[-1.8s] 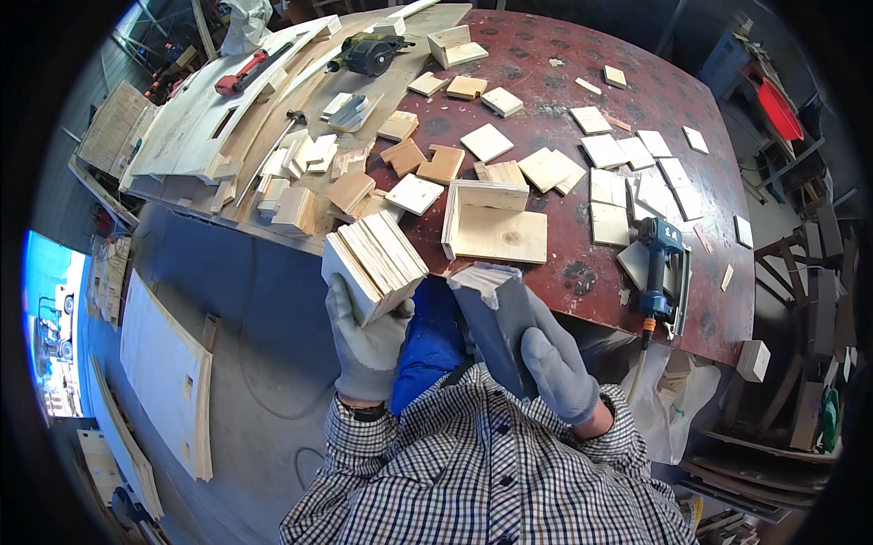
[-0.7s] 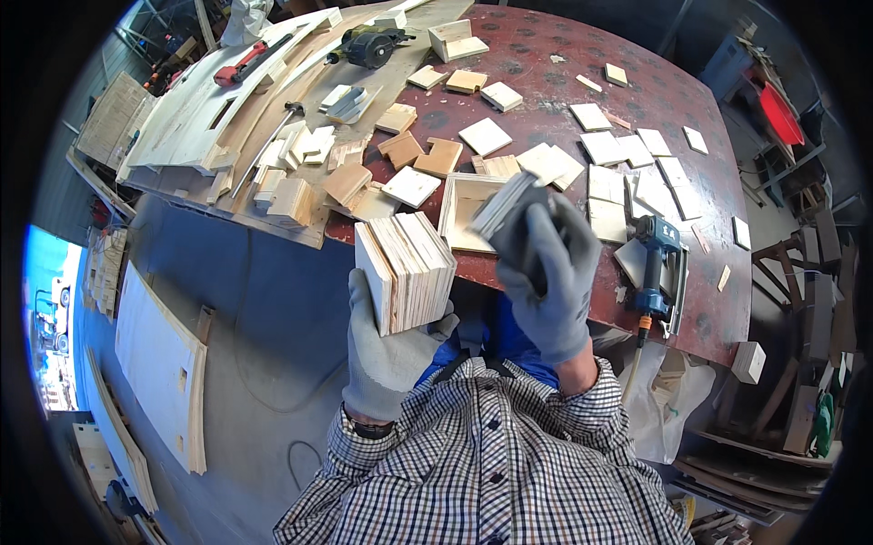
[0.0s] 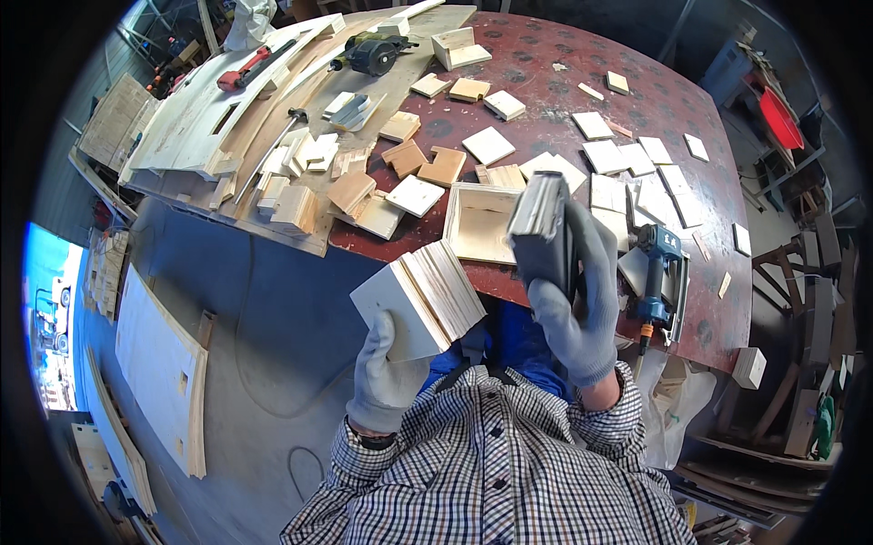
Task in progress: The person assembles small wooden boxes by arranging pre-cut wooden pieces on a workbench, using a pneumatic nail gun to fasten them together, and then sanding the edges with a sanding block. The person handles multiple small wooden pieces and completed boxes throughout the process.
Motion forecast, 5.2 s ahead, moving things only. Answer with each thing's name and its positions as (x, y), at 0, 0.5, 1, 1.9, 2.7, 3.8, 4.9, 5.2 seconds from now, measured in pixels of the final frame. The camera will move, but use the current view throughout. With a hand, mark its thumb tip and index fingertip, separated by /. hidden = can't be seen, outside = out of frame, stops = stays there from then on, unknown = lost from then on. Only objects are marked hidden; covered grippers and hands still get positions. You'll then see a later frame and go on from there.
layered plywood cube: (417, 300) (403, 327) (418, 325) (418, 309) (392, 298) (435, 323) (413, 344) (417, 349)
dark gray sanding block: (543, 238) (511, 274) (524, 264) (464, 371) (469, 352) (486, 274) (454, 290) (469, 302)
left hand: (370, 310)/(412, 279) (362, 358)/(385, 299) (428, 377)/(376, 279) (438, 348)/(390, 290) (423, 330)/(353, 272) (438, 354)/(407, 285) (364, 363)/(394, 295) (373, 339)/(404, 294)
right hand: (518, 297)/(554, 218) (505, 316)/(527, 246) (522, 302)/(535, 232) (470, 400)/(450, 363) (484, 410)/(471, 337) (485, 308)/(491, 254) (485, 297)/(452, 268) (499, 305)/(463, 261)

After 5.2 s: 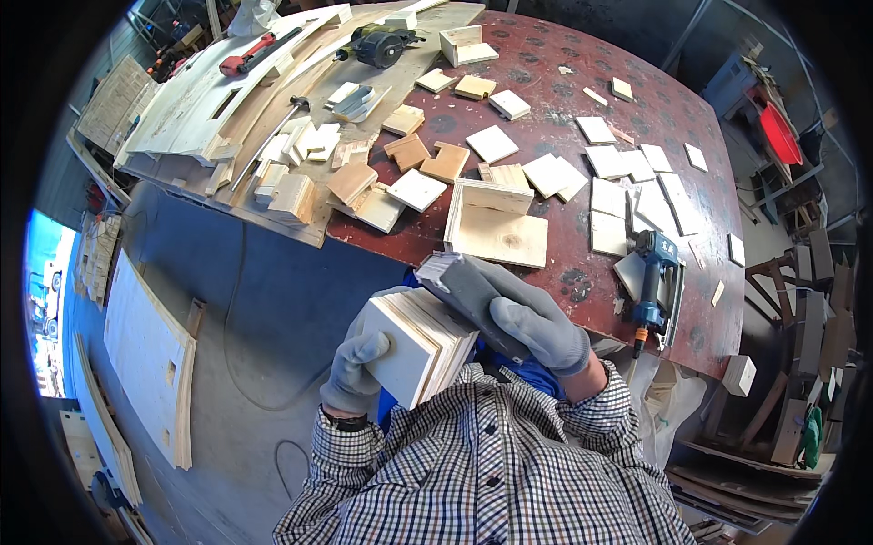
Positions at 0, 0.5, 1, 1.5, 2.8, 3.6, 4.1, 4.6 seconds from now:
layered plywood cube: (416, 346) (387, 277) (347, 251) (413, 257) (438, 275) (423, 273) (418, 275) (401, 271)
dark gray sanding block: (472, 300) (496, 289) (441, 325) (437, 315) (516, 271) (471, 269) (514, 276) (469, 318)
left hand: (373, 335)/(403, 290) (348, 287)/(403, 257) (350, 271)/(318, 245) (382, 291)/(404, 269) (406, 295)/(424, 269) (381, 283)/(440, 265) (371, 287)/(437, 278) (422, 323)/(406, 271)
right hand: (503, 303)/(466, 259) (521, 293)/(497, 254) (460, 324)/(436, 286) (443, 343)/(449, 314) (528, 284)/(524, 243) (471, 307)/(494, 252) (527, 275)/(516, 250) (488, 313)/(459, 293)

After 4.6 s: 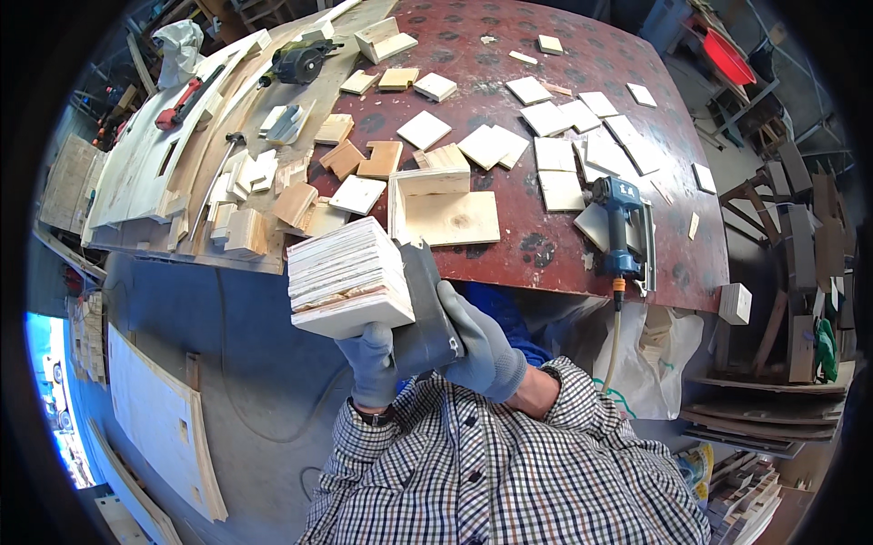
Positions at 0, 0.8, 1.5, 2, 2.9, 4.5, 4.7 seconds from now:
layered plywood cube: (349, 279) (426, 312) (429, 323) (437, 343) (415, 310) (404, 307) (411, 307)
dark gray sanding block: (426, 311) (475, 271) (472, 286) (450, 285) (454, 261) (551, 238) (551, 238)
left hand: (378, 326)/(358, 278) (423, 344)/(424, 349) (432, 351)/(361, 291) (442, 364)/(383, 278) (434, 329)/(367, 262) (349, 302)/(412, 291) (356, 300)/(415, 289)
right hand: (442, 302)/(411, 288) (506, 287)/(468, 243) (482, 315)/(464, 260) (470, 336)/(467, 291) (472, 309)/(480, 227) (450, 318)/(442, 264) (433, 338)/(433, 270)

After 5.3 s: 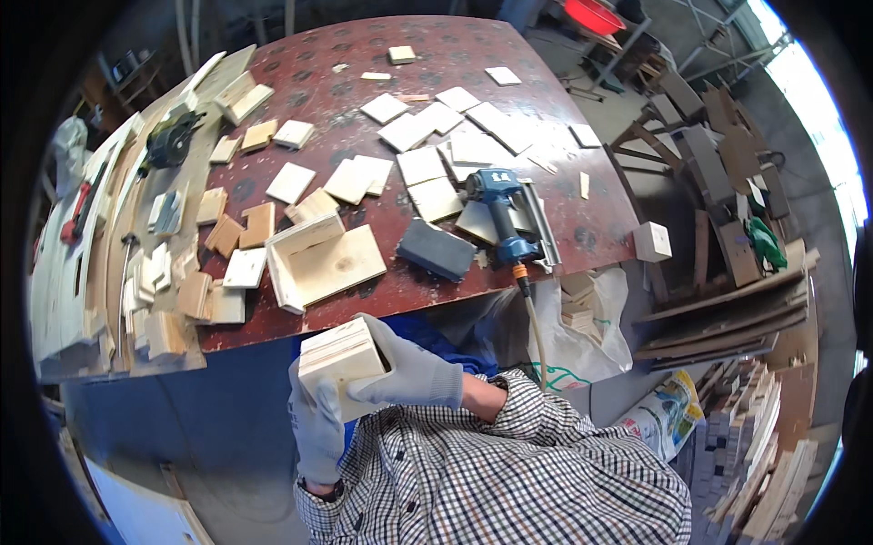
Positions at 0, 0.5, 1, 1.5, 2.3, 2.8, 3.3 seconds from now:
layered plywood cube: (342, 368) (634, 293) (579, 357) (560, 325) (594, 302) stops
left hand: (320, 379)/(317, 352) (317, 395)/(299, 379) (320, 394)/(303, 377) (322, 389)/(306, 370) (320, 389)/(304, 371) (314, 397)/(298, 379) (318, 391)/(302, 373)
right hand: (357, 390)/(354, 316) (625, 298)/(657, 282) (579, 369)/(591, 343) (559, 344)/(574, 308) (602, 309)/(610, 284) (593, 315)/(608, 289) (616, 319)/(621, 324)

